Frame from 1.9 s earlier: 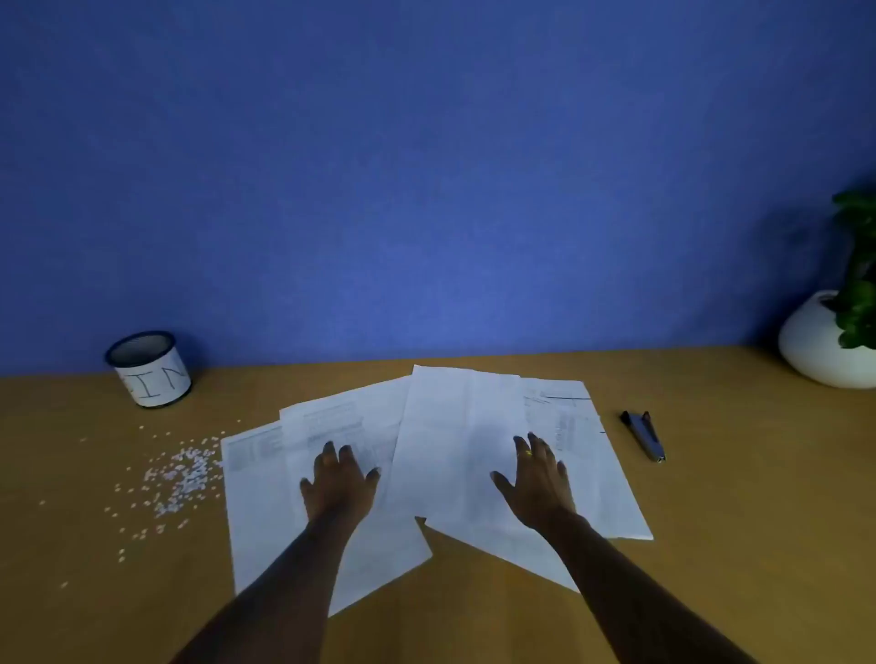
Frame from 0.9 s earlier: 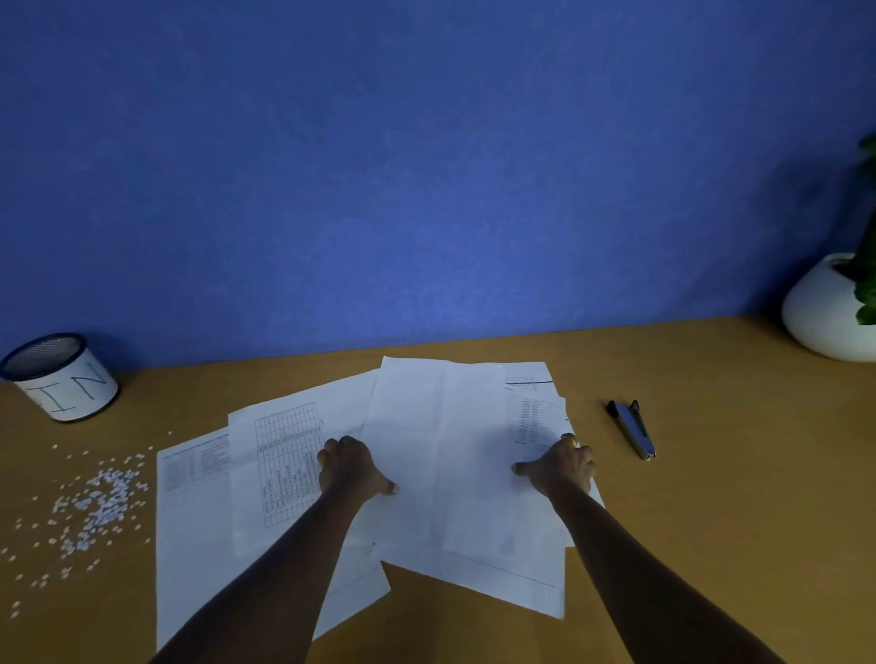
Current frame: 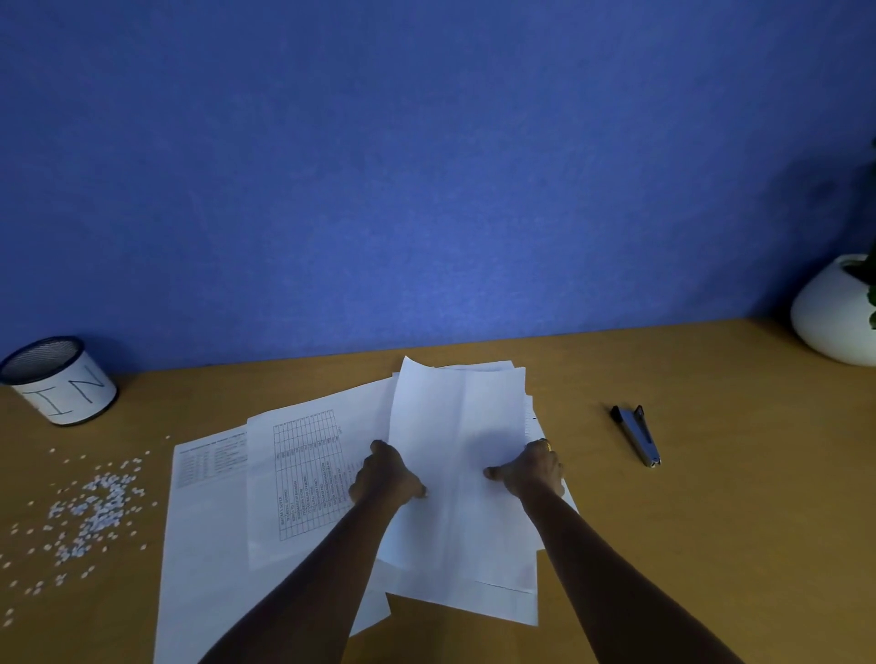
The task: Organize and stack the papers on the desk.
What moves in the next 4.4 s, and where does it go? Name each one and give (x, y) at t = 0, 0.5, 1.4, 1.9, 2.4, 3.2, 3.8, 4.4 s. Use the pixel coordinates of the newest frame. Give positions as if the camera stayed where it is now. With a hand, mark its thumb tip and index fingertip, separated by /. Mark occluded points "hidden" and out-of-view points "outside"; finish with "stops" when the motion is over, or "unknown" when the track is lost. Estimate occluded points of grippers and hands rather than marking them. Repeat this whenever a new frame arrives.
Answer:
white sheet with a table and handwritten notes: (479, 596) (480, 598) (483, 562) (386, 389) (399, 398) (406, 427) (410, 409) (438, 391)
white sheet with a long printed grid: (454, 472) (455, 473) (457, 414) (322, 271) (296, 200) (317, 523) (300, 476) (315, 436)
left hand: (427, 495)/(384, 456) (424, 490)/(378, 447) (446, 414)/(424, 395) (391, 390)/(387, 380) (363, 350)/(376, 331) (324, 406)/(335, 379) (305, 398)/(330, 392) (303, 403)/(313, 387)
right hand: (482, 469)/(532, 448) (484, 469)/(530, 447) (477, 396)/(505, 366) (378, 433)/(395, 385) (468, 401)/(452, 420) (491, 436)/(484, 428) (487, 443)/(478, 430) (507, 433)/(494, 425)

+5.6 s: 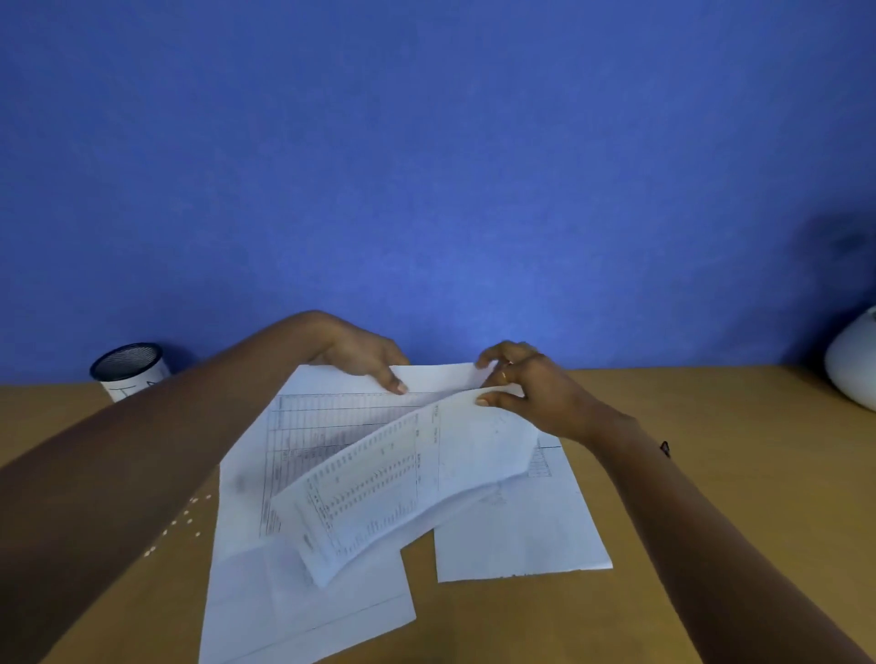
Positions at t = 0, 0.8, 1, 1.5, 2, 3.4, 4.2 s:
white sheet with a table and handwritten notes: (411, 472) (446, 446) (444, 440) (440, 437) (424, 501) (426, 499) (476, 517)
white sheet with a long printed grid: (328, 431) (431, 324) (493, 354) hidden hidden hidden hidden
white sheet with a table and black lines: (520, 507) (520, 507) (520, 507) (520, 507) (520, 507) (513, 416) (497, 392)
left hand: (408, 393)/(408, 401) (339, 292)/(328, 280) (336, 370)/(324, 377) (402, 447)/(403, 439) (379, 478)/(377, 464) (370, 479)/(371, 461) (417, 480)/(414, 463)
right hand: (477, 394)/(482, 390) (511, 391)/(510, 397) (521, 401)/(517, 404) (518, 452)/(511, 458) (537, 499)/(566, 479) (540, 464)/(544, 453) (546, 458)/(520, 483)

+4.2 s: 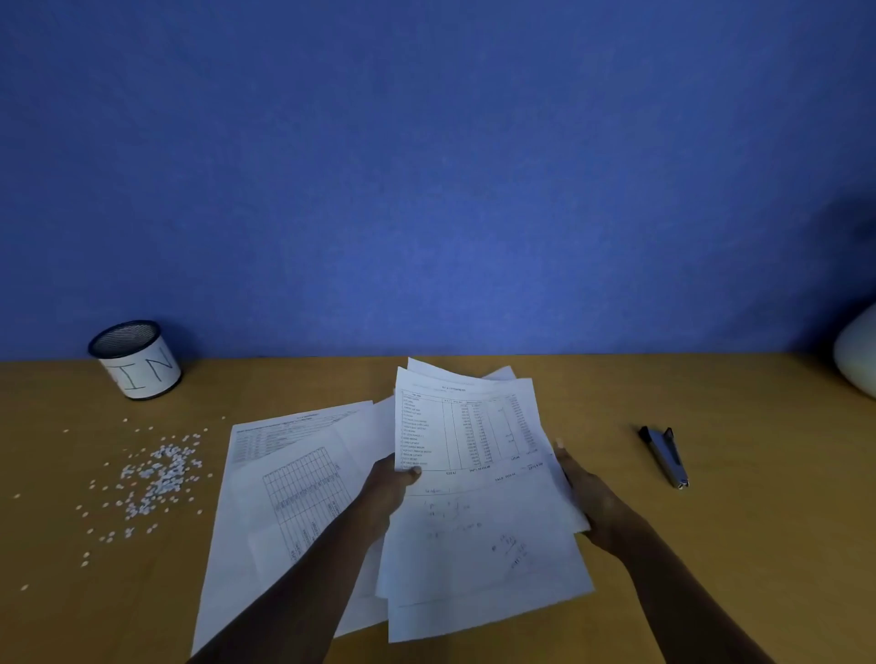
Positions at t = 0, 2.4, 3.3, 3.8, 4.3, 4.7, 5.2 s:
white sheet with a short table at the top: (239, 548) (239, 548) (239, 548) (239, 548) (239, 548) (239, 548) (289, 531)
creased white sheet with a printed table: (328, 486) (376, 458) (445, 427) (462, 469) (475, 479) (482, 470) (478, 472)
white sheet with a table and handwritten notes: (479, 500) (540, 527) (544, 513) (538, 423) hidden hidden hidden
white sheet with a table and black lines: (504, 375) hidden hidden hidden (468, 373) (484, 368) (483, 364)
left hand: (420, 462)/(417, 446) (326, 352)/(342, 342) (379, 366)/(328, 357) (412, 454)/(411, 415) (417, 447)/(406, 434) (299, 475)/(224, 483) unknown
right hand: (551, 442)/(523, 467) (553, 486)/(537, 463) (534, 461)/(522, 450) (556, 440)/(526, 459) (529, 465)/(520, 446) (536, 462)/(531, 444) (533, 464)/(528, 444)

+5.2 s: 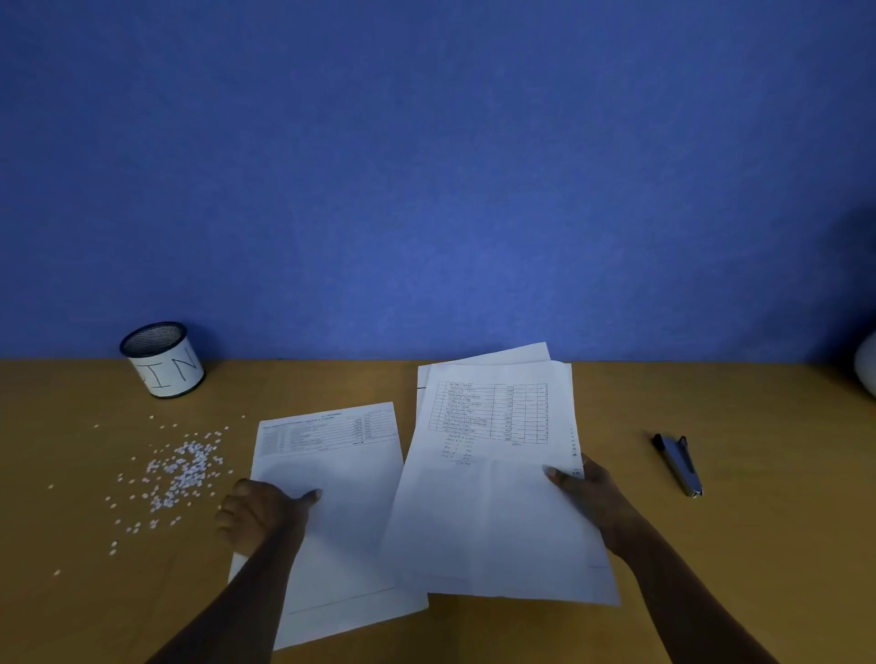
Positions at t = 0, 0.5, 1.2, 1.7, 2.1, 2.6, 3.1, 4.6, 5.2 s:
white sheet with a short table at the top: (347, 508) (363, 499) (346, 381) (458, 446) (468, 433) (476, 429) (468, 394) (478, 409) (474, 419)
creased white sheet with a printed table: (490, 472) (502, 475) (509, 488) (534, 428) (535, 399) (559, 386) hidden hidden hidden
white sheet with a table and black lines: (500, 356) (511, 359) (524, 376) (519, 353) (509, 343) hidden hidden hidden hidden
right hand: (544, 468)/(540, 448) (555, 472)/(550, 454) (559, 485)/(554, 469) (549, 463)/(536, 454) (539, 442)/(521, 463) (512, 445)/(512, 434) (504, 410)/(515, 392) (511, 399)/(518, 381) (543, 351)/(534, 347)

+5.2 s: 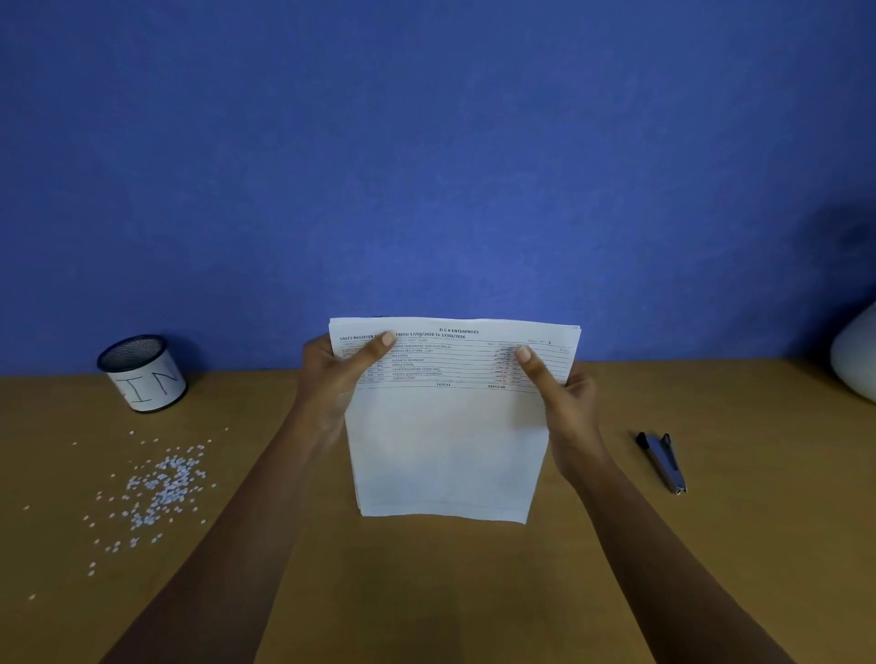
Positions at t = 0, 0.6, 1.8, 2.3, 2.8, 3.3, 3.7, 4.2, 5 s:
white sheet with a short table at the top: (449, 424) (450, 425) (449, 415) (447, 420) (446, 399) (443, 417) (426, 448) (431, 406) (436, 429)
left hand: (393, 334)/(396, 324) (362, 300)/(392, 328) (403, 386)/(397, 364) (403, 409)/(400, 392) (399, 386)/(394, 372) (396, 405)/(394, 383) (415, 382)/(409, 367) (346, 367)/(258, 321) (362, 458)/(347, 438)
right hand: (520, 354)/(512, 350) (556, 318)/(565, 357) (519, 376)/(511, 366) (508, 395)/(506, 385) (533, 331)/(527, 316) (511, 380)/(509, 361) (491, 349)/(516, 284) (533, 376)/(524, 375) (520, 449)/(515, 435)

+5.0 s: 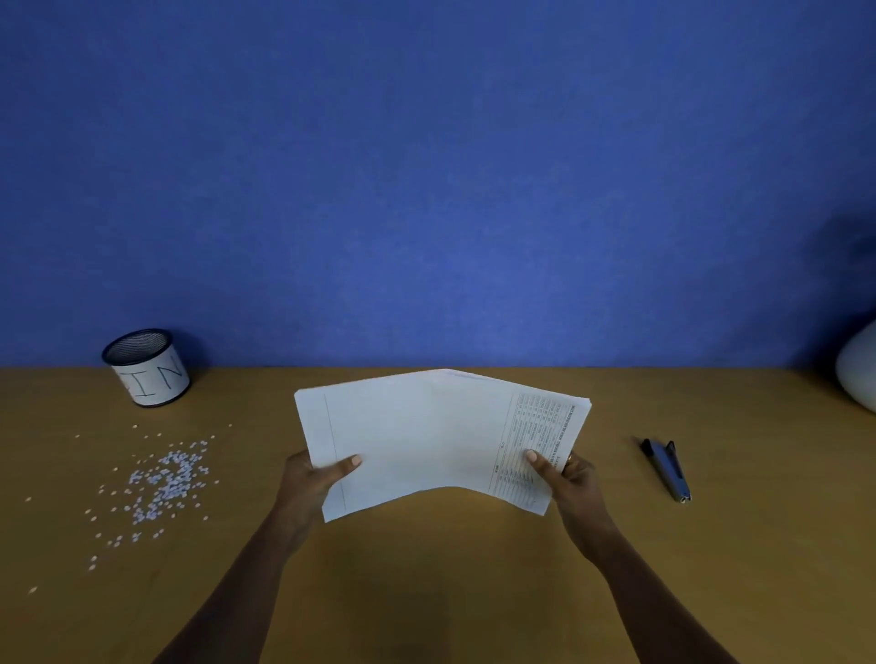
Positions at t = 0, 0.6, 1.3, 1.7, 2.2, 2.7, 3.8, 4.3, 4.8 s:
white sheet with a short table at the top: (442, 431) (441, 432) (403, 489) (385, 497) (396, 450) (413, 447) (424, 442) (445, 443) (452, 454)
left hand: (367, 458)/(353, 437) (357, 430)/(333, 407) (479, 410)/(486, 384) (475, 409)/(475, 413) (480, 421)/(480, 427) (490, 439)/(485, 445) (471, 489)/(462, 479) (452, 520)/(450, 517) (448, 539)/(443, 529)
right hand: (527, 454)/(522, 439) (528, 446)/(522, 436) (477, 497)/(473, 507) (455, 504)/(450, 513) (481, 444)/(475, 450) (486, 455)/(488, 458) (497, 496)/(499, 500) (482, 531)/(485, 533) (466, 545)/(470, 545)

